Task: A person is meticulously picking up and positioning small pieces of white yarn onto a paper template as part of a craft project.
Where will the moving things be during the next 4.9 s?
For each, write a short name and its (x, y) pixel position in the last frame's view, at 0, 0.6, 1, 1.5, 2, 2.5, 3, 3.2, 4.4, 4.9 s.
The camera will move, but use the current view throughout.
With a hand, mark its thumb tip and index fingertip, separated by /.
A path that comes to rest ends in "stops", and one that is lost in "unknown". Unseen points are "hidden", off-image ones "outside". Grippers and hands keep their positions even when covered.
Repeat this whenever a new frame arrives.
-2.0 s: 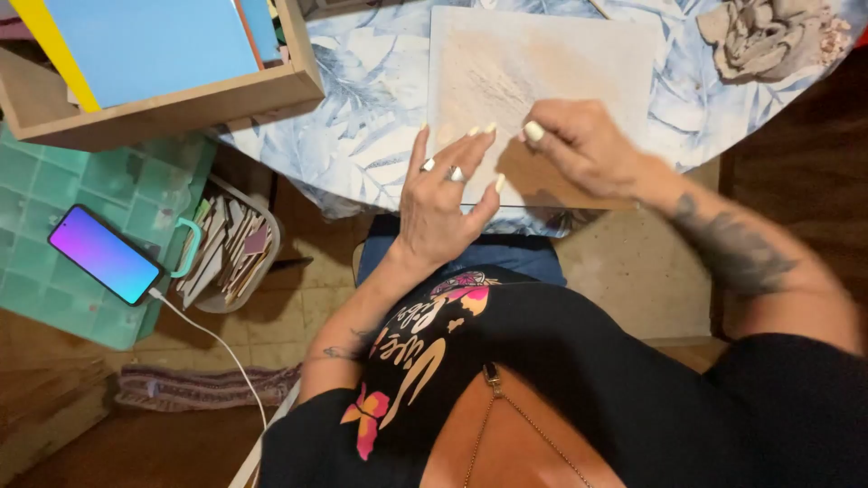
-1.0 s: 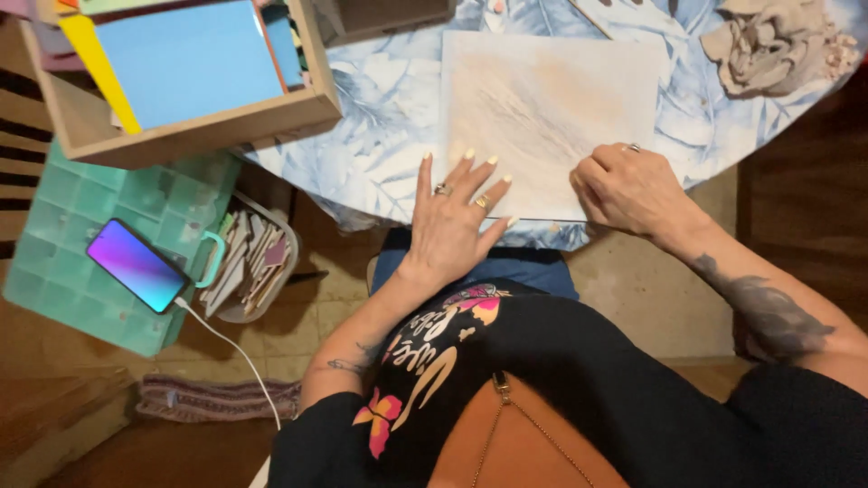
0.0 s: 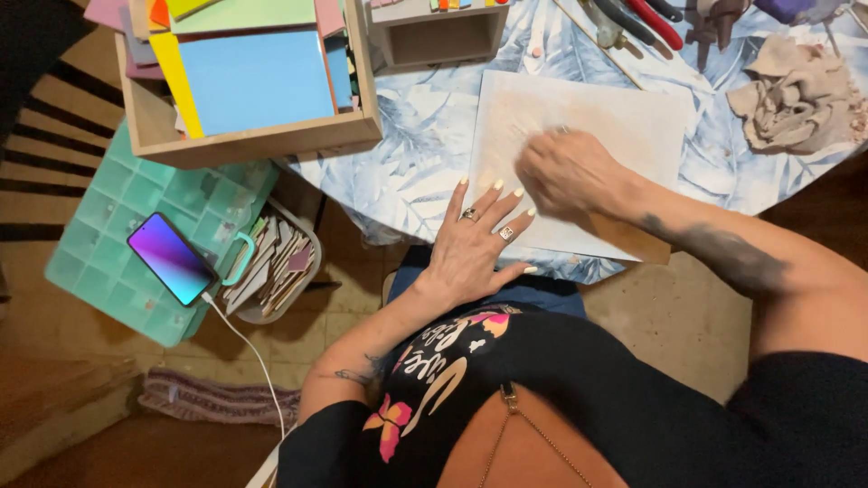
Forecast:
left hand: (530, 267)/(530, 215) (537, 243)/(532, 196) (543, 182)/(552, 150) (538, 171)/(543, 155) (531, 253)/(529, 213) (525, 257)/(526, 212) (526, 260)/(527, 212) (532, 261)/(527, 212) (536, 230)/(534, 206) (529, 239)/(534, 209)
right hand: (526, 178)/(536, 171) (618, 160)/(630, 162) (556, 149)/(562, 178) (551, 151)/(556, 178) (570, 211)/(581, 211) (576, 210)/(575, 203) (494, 127)/(516, 134) (592, 223)/(593, 217) (559, 178)/(580, 179) (530, 179)/(548, 180)

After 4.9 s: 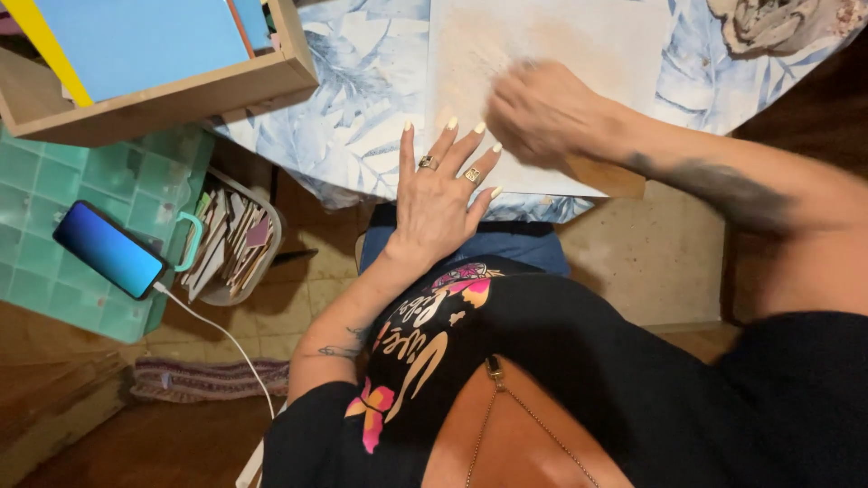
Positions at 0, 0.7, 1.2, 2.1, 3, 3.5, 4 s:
left hand: (494, 188)/(496, 154) (510, 148)/(520, 126) (518, 154)/(515, 131) (505, 211)/(499, 160) (517, 144)/(524, 122) (514, 191)/(510, 159) (508, 207)/(508, 163)
right hand: (490, 120)/(510, 119) (526, 127)/(529, 148) (526, 132)/(529, 145) (536, 142)/(539, 127) (529, 120)/(535, 146) (582, 157)/(593, 156) (485, 90)/(506, 96)

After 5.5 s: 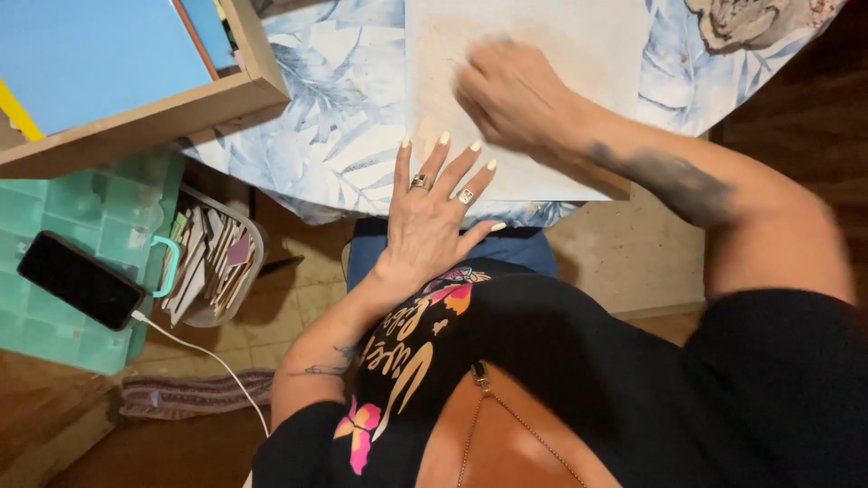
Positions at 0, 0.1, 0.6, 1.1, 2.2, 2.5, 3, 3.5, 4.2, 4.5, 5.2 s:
left hand: (496, 223)/(491, 169) (498, 224)/(491, 168) (505, 173)/(509, 137) (511, 165)/(513, 143) (494, 219)/(486, 170) (494, 221)/(483, 173) (501, 175)/(505, 141) (506, 170)/(508, 151) (499, 217)/(492, 170) stops
right hand: (463, 85)/(481, 97) (515, 150)/(532, 150) (530, 147)/(531, 169) (521, 144)/(515, 167) (429, 62)/(453, 70) (507, 161)/(515, 145) (524, 153)/(524, 162) (519, 149)/(524, 169) (482, 118)/(501, 127) (450, 83)/(474, 91) unknown

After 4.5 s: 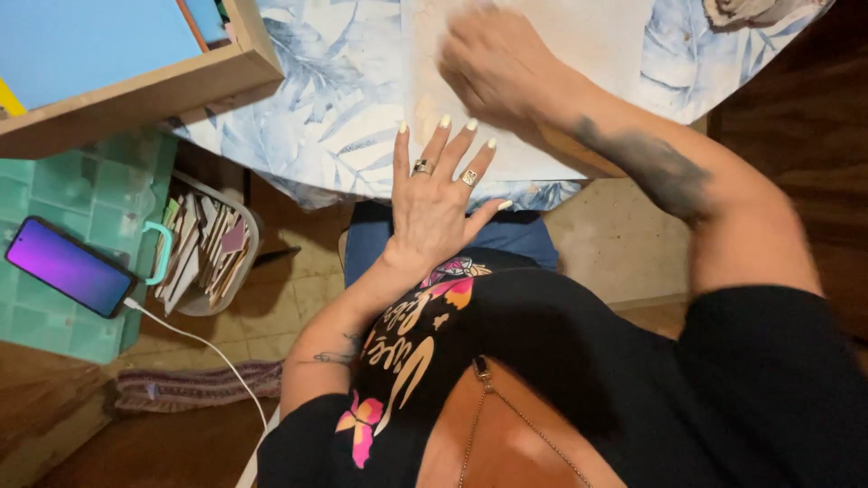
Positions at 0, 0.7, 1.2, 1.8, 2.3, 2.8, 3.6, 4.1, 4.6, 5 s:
left hand: (503, 199)/(491, 148) (499, 203)/(492, 148) (502, 204)/(492, 147) (509, 205)/(494, 149) (513, 145)/(520, 108) (515, 147)/(522, 126) (496, 204)/(494, 151) (499, 207)/(493, 150) (499, 208)/(492, 153) (505, 156)/(512, 115)

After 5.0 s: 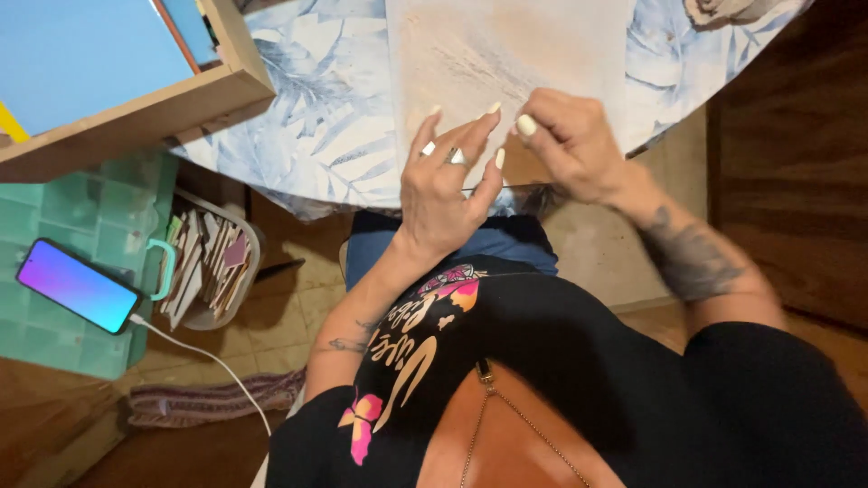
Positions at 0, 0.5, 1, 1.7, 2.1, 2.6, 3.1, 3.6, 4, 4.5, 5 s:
small pinkish craft piece: (515, 130) (500, 139) hidden hidden hidden hidden (503, 122) (502, 130) (494, 126) (484, 121) (473, 115)
left hand: (493, 157)/(497, 117) (496, 151)/(498, 128) (503, 178)/(499, 152) (506, 204)/(496, 157) (499, 210)/(491, 156) (500, 206)/(483, 154) (498, 141)/(503, 106) (499, 143)/(501, 119) (484, 185)/(476, 148) (490, 198)/(475, 149) (474, 137)/(471, 100)
right hand: (523, 123)/(524, 140) (510, 127)/(512, 153) (539, 141)/(549, 142) (474, 109)/(495, 107) (480, 110)/(499, 105) (549, 145)/(556, 136) (511, 118)/(512, 138) (510, 118)/(514, 142) (536, 136)/(551, 137) (506, 114)/(503, 101) (475, 116)/(480, 144)

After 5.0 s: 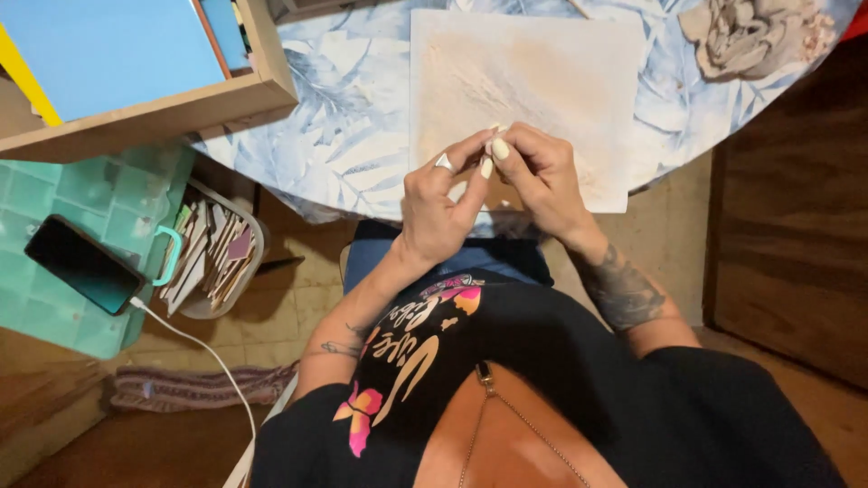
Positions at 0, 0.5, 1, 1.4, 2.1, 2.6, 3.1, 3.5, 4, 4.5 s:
left hand: (488, 165)/(489, 130) (484, 164)/(490, 134) (481, 169)/(484, 143) (479, 186)/(479, 164) (486, 171)/(481, 129) (482, 162)/(489, 133) (480, 168)/(488, 142) (478, 204)/(480, 171) (480, 206)/(480, 171) (484, 173)/(489, 140)
right hand: (491, 146)/(493, 172) (492, 143)/(494, 175) (492, 143)/(492, 160) (440, 84)/(458, 88) (533, 129)/(533, 143) (495, 141)/(494, 165) (493, 149)/(492, 168) (461, 81)/(480, 89) (591, 162)/(590, 151) (492, 155)/(499, 175)

